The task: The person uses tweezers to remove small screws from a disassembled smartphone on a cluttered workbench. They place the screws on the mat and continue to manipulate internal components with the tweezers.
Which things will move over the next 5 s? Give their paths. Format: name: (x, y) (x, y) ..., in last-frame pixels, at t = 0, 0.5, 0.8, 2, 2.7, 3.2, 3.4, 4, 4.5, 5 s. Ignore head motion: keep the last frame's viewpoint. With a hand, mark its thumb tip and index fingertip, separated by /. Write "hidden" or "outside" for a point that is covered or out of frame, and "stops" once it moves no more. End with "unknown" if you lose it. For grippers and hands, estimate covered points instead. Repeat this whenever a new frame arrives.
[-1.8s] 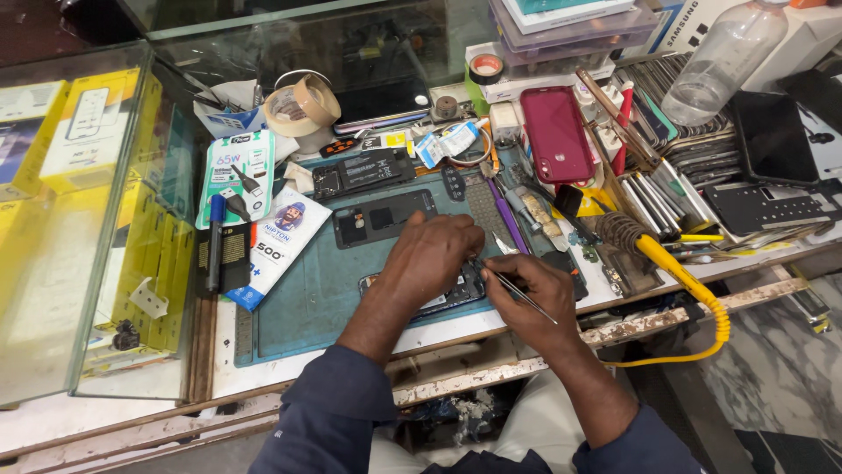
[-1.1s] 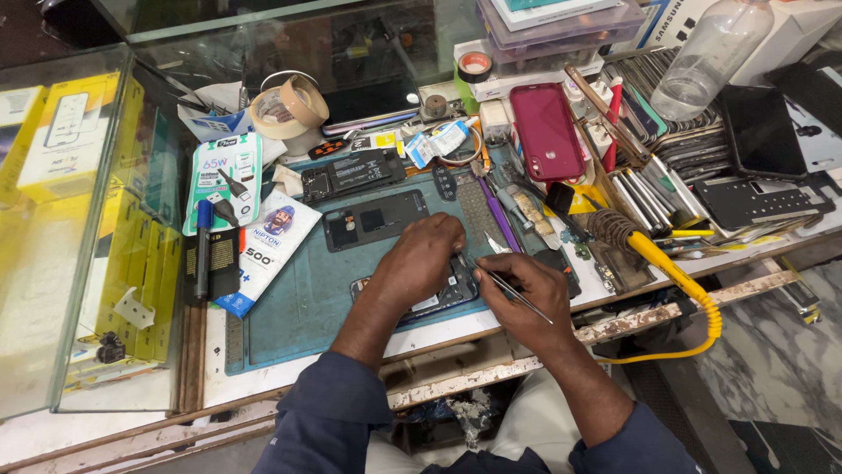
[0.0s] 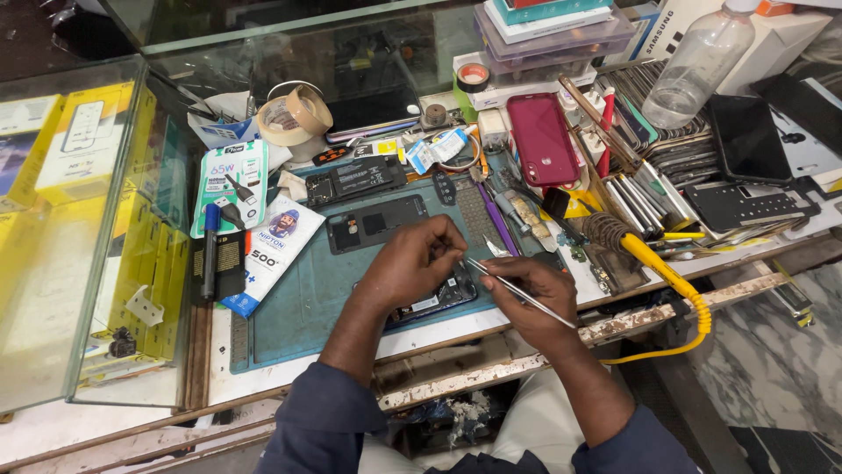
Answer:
metal tweezers: (522, 294) (529, 289) (526, 288) (526, 329) (522, 327) (523, 336) (523, 337) (510, 327) (505, 344) (508, 342)
opened smartphone with exposed internals: (416, 292) (416, 292) (416, 292) (416, 292) (416, 292) (416, 292) (420, 294) (416, 267) (424, 290) (419, 288)
left hand: (460, 257)/(457, 250) (427, 250)/(434, 232) (315, 279)/(316, 258) (299, 288)/(299, 277) (287, 305)/(296, 296) (355, 298)/(348, 276) (454, 321)/(415, 254) (459, 282)/(425, 230) (462, 306)/(431, 256) (458, 309)/(427, 258)
right hand: (487, 282)/(489, 266) (492, 277)/(497, 260) (489, 273)/(493, 258) (491, 315)/(491, 300) (490, 315)/(490, 298) (490, 318)/(492, 301) (491, 319)/(492, 303) (484, 296)/(486, 282) (483, 313)/(484, 305) (484, 313)/(484, 310)

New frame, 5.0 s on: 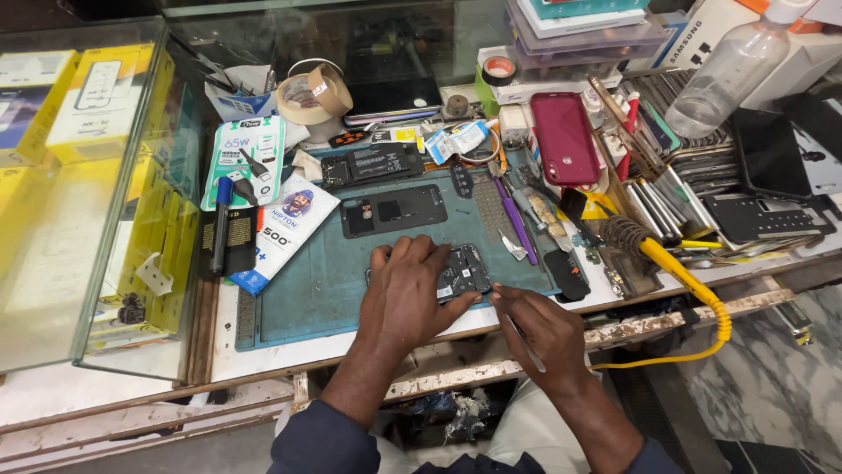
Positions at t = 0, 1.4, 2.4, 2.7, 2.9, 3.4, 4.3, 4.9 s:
metal tweezers: (521, 336) (525, 331) (493, 272) (490, 277) (499, 282) (522, 271) (443, 272) (482, 281)
left hand: (473, 299)/(445, 248) (475, 298)/(443, 245) (474, 300)/(444, 246) (475, 298)/(444, 246) (474, 299)/(444, 246) (474, 300)/(444, 246) (430, 284)/(423, 279) (305, 293)/(299, 291)
right hand: (499, 306)/(499, 303) (498, 304)/(498, 293) (492, 283)/(498, 271) (493, 287)/(503, 277) (501, 292)/(510, 281) (514, 276)/(521, 276) (439, 276)/(441, 280) (469, 313)/(448, 247)

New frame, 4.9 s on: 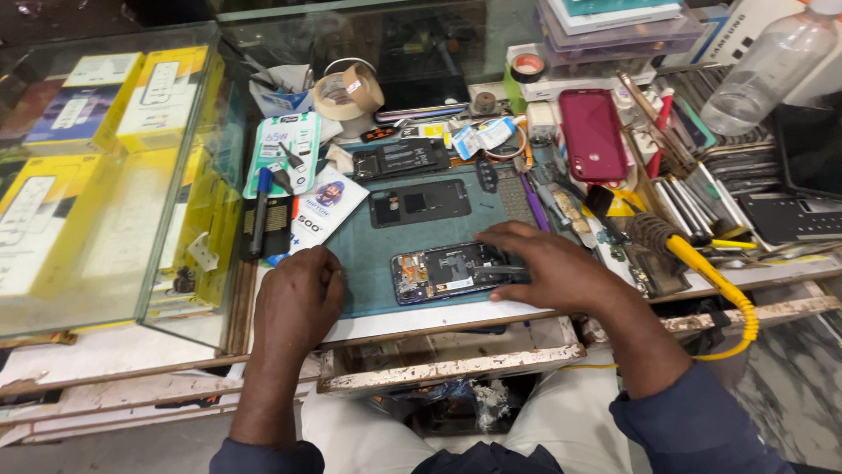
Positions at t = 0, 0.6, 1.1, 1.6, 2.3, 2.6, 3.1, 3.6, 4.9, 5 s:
metal tweezers: (507, 270) (602, 239) (576, 252) (545, 222) (529, 223) (527, 222) (523, 226) (520, 229) (534, 230) (534, 229)
left hand: (337, 274)/(331, 272) (434, 300)/(411, 243) (481, 296)/(466, 241) (486, 290)/(467, 237) stops
right hand: (492, 301)/(474, 236) (581, 220)/(560, 238) (543, 259)/(533, 253) (528, 241)/(520, 230) (515, 241)/(514, 243) (513, 243)/(513, 246) (511, 242)/(511, 249) (510, 245)/(520, 258) (519, 247)/(521, 263) (519, 247)/(521, 263)

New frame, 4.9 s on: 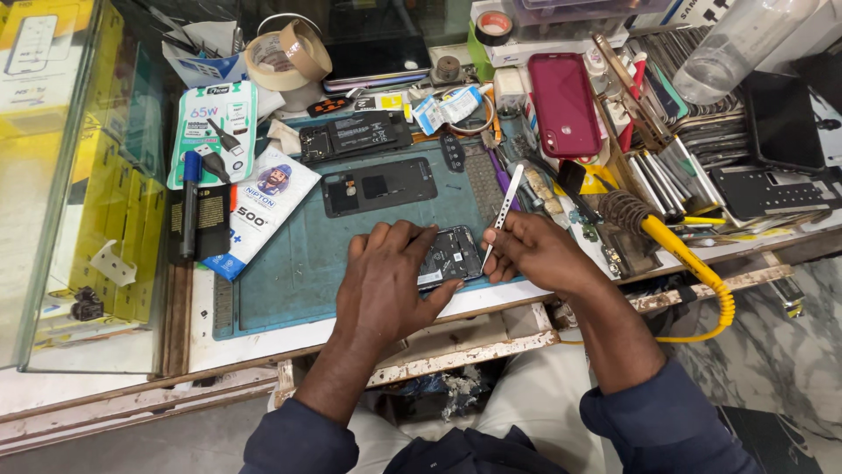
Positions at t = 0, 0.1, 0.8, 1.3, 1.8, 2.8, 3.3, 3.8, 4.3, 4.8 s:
metal tweezers: (503, 215) (503, 214) (500, 214) (497, 228) (495, 251) (484, 281) (488, 293) stops
left hand: (456, 287)/(432, 229) (455, 287)/(431, 230) (456, 288)/(432, 231) (450, 293)/(437, 229) (448, 297)/(447, 223) (425, 308)/(465, 250) (419, 311)/(466, 256) (422, 309)/(467, 255) (420, 310)/(463, 251) (423, 313)/(465, 243)
right hand: (487, 235)/(490, 251) (487, 235)/(490, 251) (487, 237)/(486, 201) (485, 243)/(499, 189) (517, 259)/(505, 231) (504, 280)/(506, 265) (505, 304)/(502, 289) (487, 297)/(507, 295) (488, 305)/(491, 285) (483, 299)/(485, 288)

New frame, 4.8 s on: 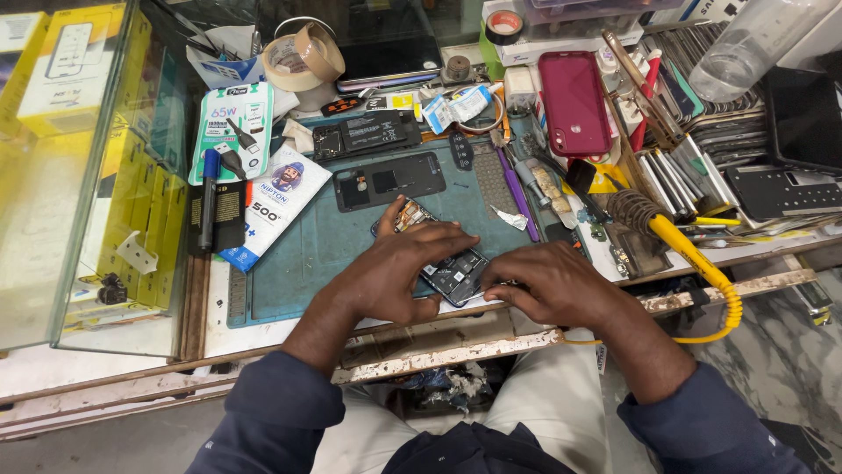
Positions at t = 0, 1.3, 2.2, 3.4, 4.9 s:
metal tweezers: (489, 291) (484, 289) (482, 286) (504, 273) (539, 301)
left hand: (431, 309)/(473, 241) (434, 312)/(470, 237) (435, 312)/(473, 232) (440, 308)/(470, 238) (293, 268)/(272, 282)
right hand: (490, 296)/(493, 286) (493, 306)/(486, 281) (488, 302)/(480, 280) (499, 282)/(500, 269) (536, 310)/(532, 281)

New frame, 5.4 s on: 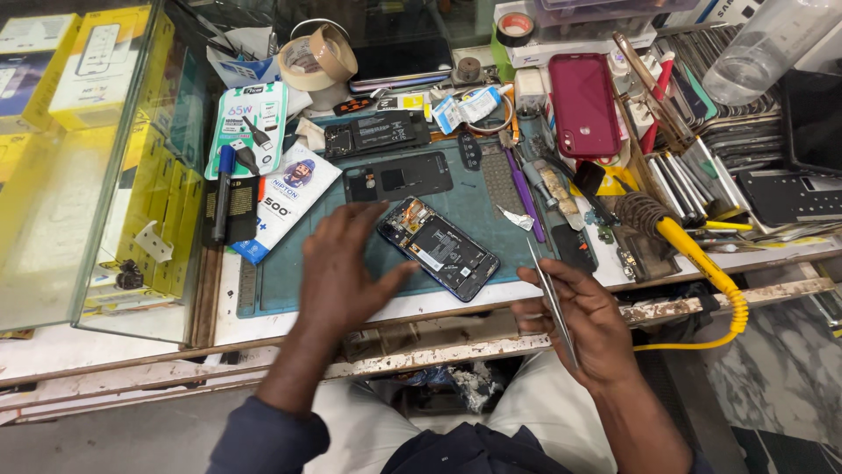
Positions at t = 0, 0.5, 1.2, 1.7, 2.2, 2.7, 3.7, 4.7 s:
metal tweezers: (553, 302) (539, 305) (534, 320) (529, 320) (528, 317) (534, 320) (517, 335) (540, 306)
left hand: (414, 271)/(381, 204) (458, 284)/(407, 193) (448, 306)/(397, 196) (448, 304)/(395, 199) (447, 303)/(396, 197) (447, 303)/(396, 199) (449, 303)/(397, 195) (465, 299)/(454, 302)
right hand: (555, 297)/(544, 264) (506, 302)/(501, 273) (495, 316)/(497, 305) (493, 317)/(494, 303) (492, 312)/(493, 303) (492, 313)/(499, 310) (484, 322)/(486, 312) (506, 298)/(509, 284)

